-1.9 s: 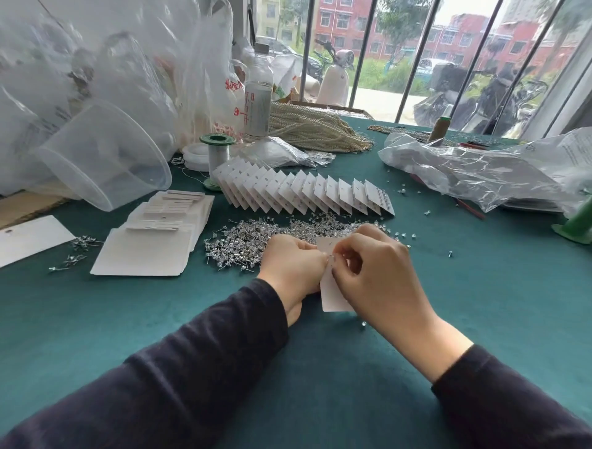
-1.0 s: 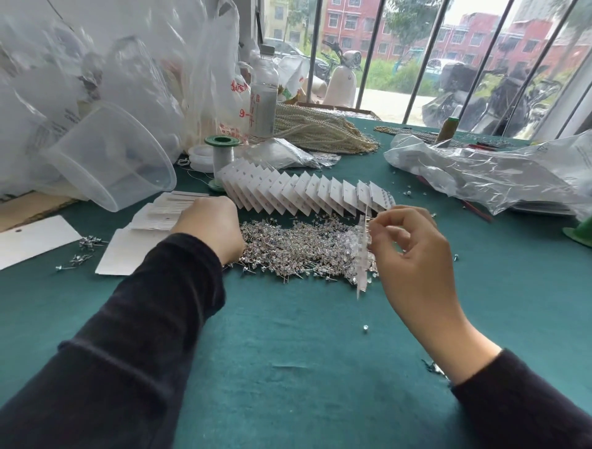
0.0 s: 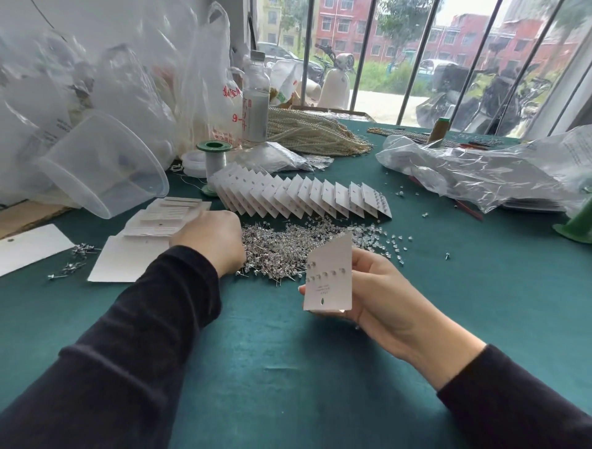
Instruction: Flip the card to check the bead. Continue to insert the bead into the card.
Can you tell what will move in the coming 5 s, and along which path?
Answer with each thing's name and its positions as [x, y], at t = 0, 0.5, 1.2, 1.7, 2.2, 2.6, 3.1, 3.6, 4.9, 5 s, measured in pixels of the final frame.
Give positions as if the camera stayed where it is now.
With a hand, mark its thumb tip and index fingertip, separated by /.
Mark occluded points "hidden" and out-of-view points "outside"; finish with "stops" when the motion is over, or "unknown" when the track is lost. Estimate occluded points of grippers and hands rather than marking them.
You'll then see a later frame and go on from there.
white earring display card: [329, 275] [332, 278] [366, 261] [360, 267] [355, 269] [325, 253] [328, 262] [328, 268] [330, 284] [328, 283]
left hand: [227, 247]/[230, 254] [228, 243]/[231, 244] [346, 255]/[351, 253] [349, 248]/[352, 245] [358, 231]/[360, 263] [310, 246]/[315, 250] [311, 257]/[314, 259] [315, 259]/[317, 261] [322, 261]/[327, 272] [320, 260]/[327, 272]
right hand: [314, 273]/[312, 264] [316, 271]/[312, 261] [357, 243]/[323, 231] [336, 252]/[322, 238] [355, 235]/[354, 240] [380, 260]/[392, 254] [384, 244]/[380, 246] [377, 245]/[376, 245] [320, 263]/[318, 264] [324, 262]/[319, 262]

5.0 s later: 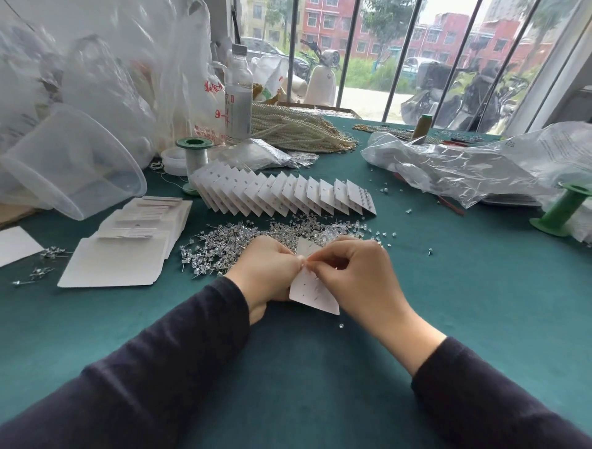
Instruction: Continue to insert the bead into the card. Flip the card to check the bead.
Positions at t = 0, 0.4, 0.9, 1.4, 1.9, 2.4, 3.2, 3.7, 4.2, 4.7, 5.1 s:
white earring display card: [312, 281] [308, 282] [314, 279] [331, 251] [339, 244] [347, 244] [342, 252] [330, 246] [326, 257] [302, 240] [307, 249]
left hand: [304, 259]/[311, 271] [306, 257]/[309, 273] [306, 251]/[300, 273] [190, 213]/[194, 210] [193, 231]/[185, 226] [338, 227]/[339, 228] [339, 229]/[336, 231] [332, 228]/[329, 234] [324, 251]/[329, 255] [286, 244]/[290, 241] [289, 254]/[293, 252]
right hand: [308, 261]/[303, 261] [312, 260]/[306, 266] [316, 259]/[310, 266] [339, 236]/[332, 236] [330, 250]/[319, 228] [328, 228]/[305, 215] [322, 238]/[294, 226] [321, 247]/[324, 244] [337, 241]/[336, 242] [373, 245]/[363, 249] [351, 264]/[346, 270]

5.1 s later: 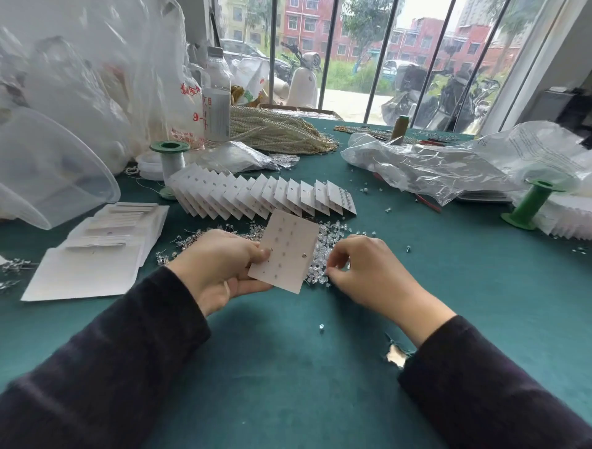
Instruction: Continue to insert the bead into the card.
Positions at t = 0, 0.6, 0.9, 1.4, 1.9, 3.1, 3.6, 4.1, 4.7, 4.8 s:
white earring display card: [286, 251] [299, 263] [293, 270] [292, 271] [292, 272] [291, 274] [292, 275] [297, 276] [323, 243] [326, 243]
left hand: [269, 257]/[272, 254] [285, 264]/[285, 263] [286, 267]/[294, 267] [286, 267]/[295, 269] [286, 271]/[297, 273] [282, 265]/[292, 275] [283, 263]/[295, 268] [285, 256]/[287, 274] [172, 216]/[178, 212] [152, 242]/[148, 234]
right hand: [331, 264]/[326, 271] [309, 242]/[306, 243] [295, 260]/[291, 265] [294, 263]/[291, 271] [295, 262]/[291, 268] [292, 262]/[293, 271] [295, 265]/[293, 272] [299, 264]/[298, 275] [328, 231]/[321, 231] [329, 228]/[324, 229]

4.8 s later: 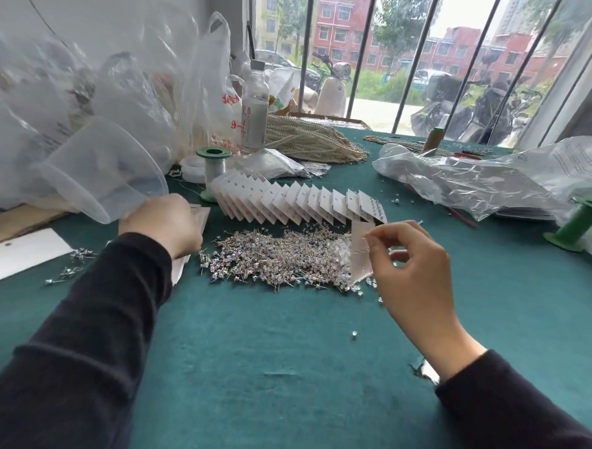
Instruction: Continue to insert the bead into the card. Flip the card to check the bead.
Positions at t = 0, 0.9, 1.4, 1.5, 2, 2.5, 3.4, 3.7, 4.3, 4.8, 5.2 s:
white earring display card: [363, 251] [361, 254] [351, 272] [352, 273] [351, 278] [350, 282] [358, 257] [357, 266] [312, 228] [320, 233] [330, 242]
small clear bead (earring back): [353, 333] [353, 333] [353, 333] [353, 333] [353, 333] [353, 333] [353, 333] [353, 333] [353, 333] [383, 275] hidden
left hand: [196, 240]/[192, 233] [299, 230]/[293, 230] [345, 252]/[346, 255] [349, 256]/[348, 257] [347, 259]/[347, 262] [347, 261]/[346, 265] [350, 241]/[356, 258] [355, 251]/[360, 266] [292, 244]/[298, 243] [299, 246]/[304, 243] [305, 253]/[309, 253]
right hand: [366, 237]/[361, 238] [366, 254]/[350, 236] [354, 261]/[328, 246] [355, 262]/[329, 248] [349, 267]/[329, 254] [345, 273]/[322, 254] [361, 243]/[358, 248] [363, 248]/[360, 251] [360, 321]/[360, 319] [389, 269]/[380, 273] [357, 290]/[356, 291]

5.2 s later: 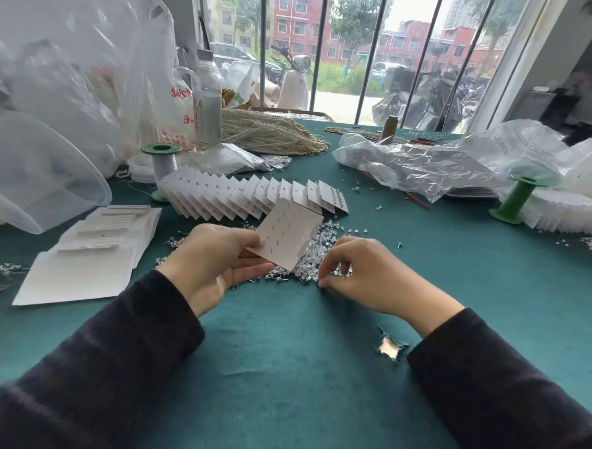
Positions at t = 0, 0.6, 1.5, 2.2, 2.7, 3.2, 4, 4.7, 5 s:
white earring display card: [287, 233] [303, 252] [295, 267] [300, 261] [301, 252] [310, 245] [346, 238] [339, 246] [337, 248]
left hand: [263, 247]/[266, 246] [279, 265]/[284, 262] [286, 268]/[296, 270] [289, 258]/[299, 265] [292, 251]/[302, 263] [307, 246]/[304, 252] [173, 229]/[173, 230] [175, 222]/[176, 227] [189, 234]/[205, 234]
right hand: [318, 279]/[317, 280] [335, 233]/[334, 231] [299, 261]/[292, 266] [297, 257]/[290, 260] [297, 251]/[298, 260] [304, 240]/[300, 249] [344, 231]/[322, 210] [335, 238]/[308, 221] [330, 241]/[303, 224]

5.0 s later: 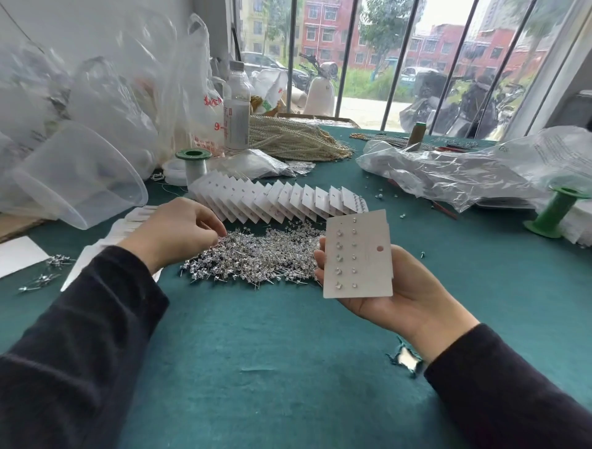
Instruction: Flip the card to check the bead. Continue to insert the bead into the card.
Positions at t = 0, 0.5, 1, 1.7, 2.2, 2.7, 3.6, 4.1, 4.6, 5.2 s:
white earring display card: [357, 255] [355, 259] [349, 265] [336, 270] [330, 255] [299, 234] [329, 272] [318, 282] stops
left hand: [216, 235]/[230, 235] [253, 216]/[257, 207] [321, 246]/[325, 236] [323, 244]/[319, 243] [298, 252]/[302, 252] [269, 242]/[274, 240] [301, 271]/[300, 270] [304, 271]/[307, 273] stops
right hand: [350, 247]/[323, 230] [346, 253]/[322, 240] [335, 252]/[316, 237] [319, 257]/[309, 248] [351, 219]/[345, 208] [367, 263]/[359, 268] [354, 240]/[351, 236] [306, 263]/[304, 267] [303, 267]/[311, 276] [299, 267]/[310, 277]

